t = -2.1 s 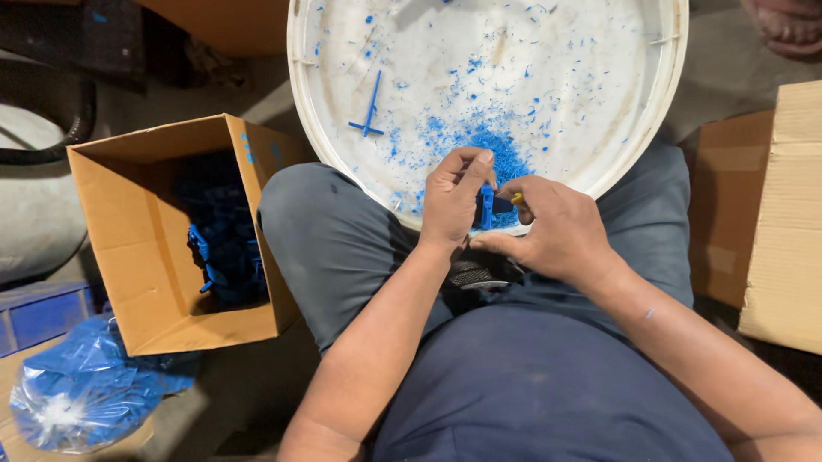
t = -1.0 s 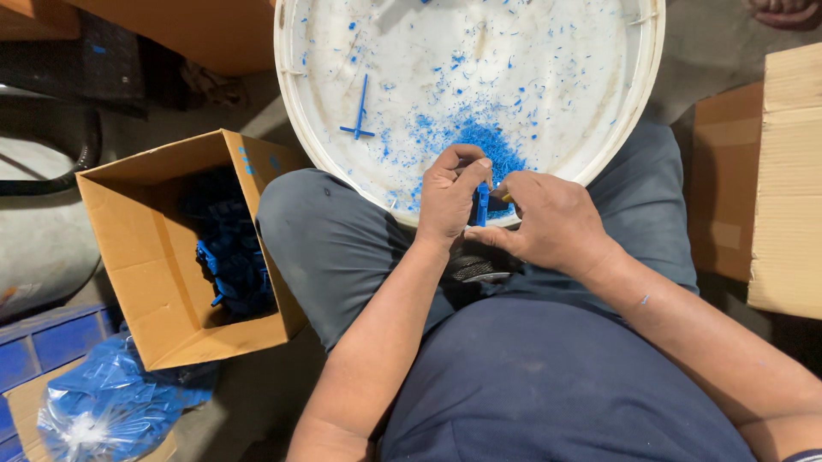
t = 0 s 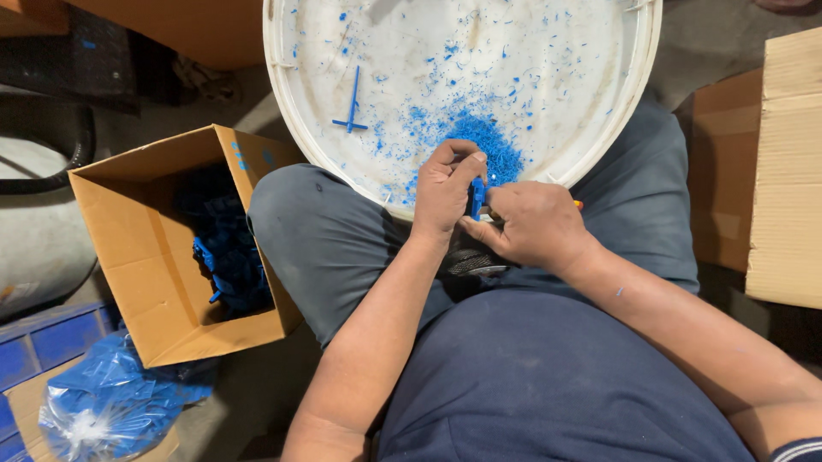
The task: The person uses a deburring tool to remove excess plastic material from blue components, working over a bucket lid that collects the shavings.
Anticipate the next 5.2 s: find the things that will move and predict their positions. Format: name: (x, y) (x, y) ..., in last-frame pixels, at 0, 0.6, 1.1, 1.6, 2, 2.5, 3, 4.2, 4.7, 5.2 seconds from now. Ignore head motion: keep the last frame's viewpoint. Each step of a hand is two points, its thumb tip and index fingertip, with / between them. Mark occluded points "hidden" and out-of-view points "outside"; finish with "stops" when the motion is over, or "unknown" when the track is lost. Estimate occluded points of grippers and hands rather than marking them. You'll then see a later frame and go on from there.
blue plastic component: (477, 198) (478, 199) (478, 199) (479, 194) (479, 196) (481, 197) (480, 194) (482, 197) (581, 217) (546, 177)
left hand: (481, 158)/(479, 154) (481, 158)/(480, 154) (481, 159)/(480, 153) (479, 155)/(478, 153) (479, 157)/(477, 153) (478, 157)/(476, 158) (477, 154)/(473, 152) (481, 156)/(477, 154) (581, 200)/(576, 187) (538, 159)/(542, 154)
right hand: (464, 227)/(501, 217) (463, 227)/(497, 200) (463, 226)/(504, 209) (465, 224)/(506, 220) (465, 225)/(504, 204) (468, 226)/(504, 207) (466, 223)/(505, 205) (467, 224)/(511, 225) (561, 239)/(595, 250) (499, 197)/(534, 177)

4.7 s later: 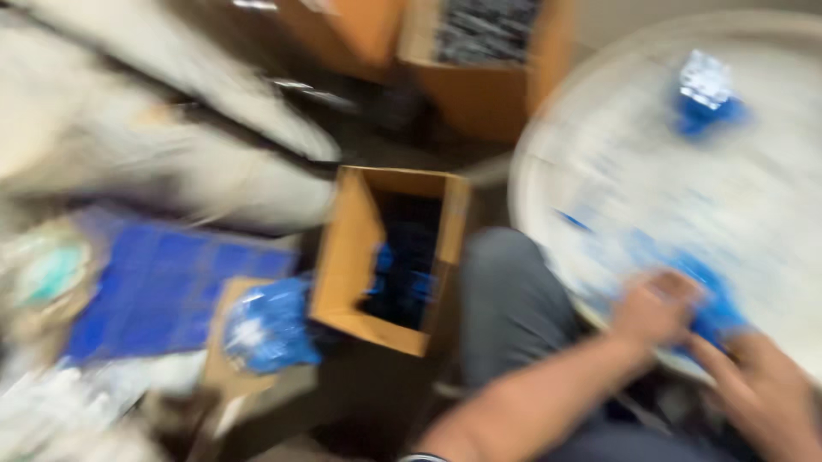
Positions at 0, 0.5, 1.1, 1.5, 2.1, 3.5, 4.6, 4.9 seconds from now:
blue plastic component: (700, 321) (668, 271) (582, 265) (592, 261) (594, 262) (599, 259) (601, 260) (584, 264)
left hand: (704, 303)/(699, 290) (664, 252)/(668, 248) (577, 229)/(582, 239) (592, 224)/(596, 237) (599, 226)/(592, 249) (594, 248)/(591, 243) (605, 235)/(598, 239) (586, 217)/(582, 242)
right hand: (682, 336)/(717, 358) (625, 277)/(663, 268) (580, 289)/(620, 262) (583, 291)/(629, 264) (580, 289)/(624, 272) (592, 272)/(623, 275) (602, 276)/(618, 288) (622, 273)/(608, 270)

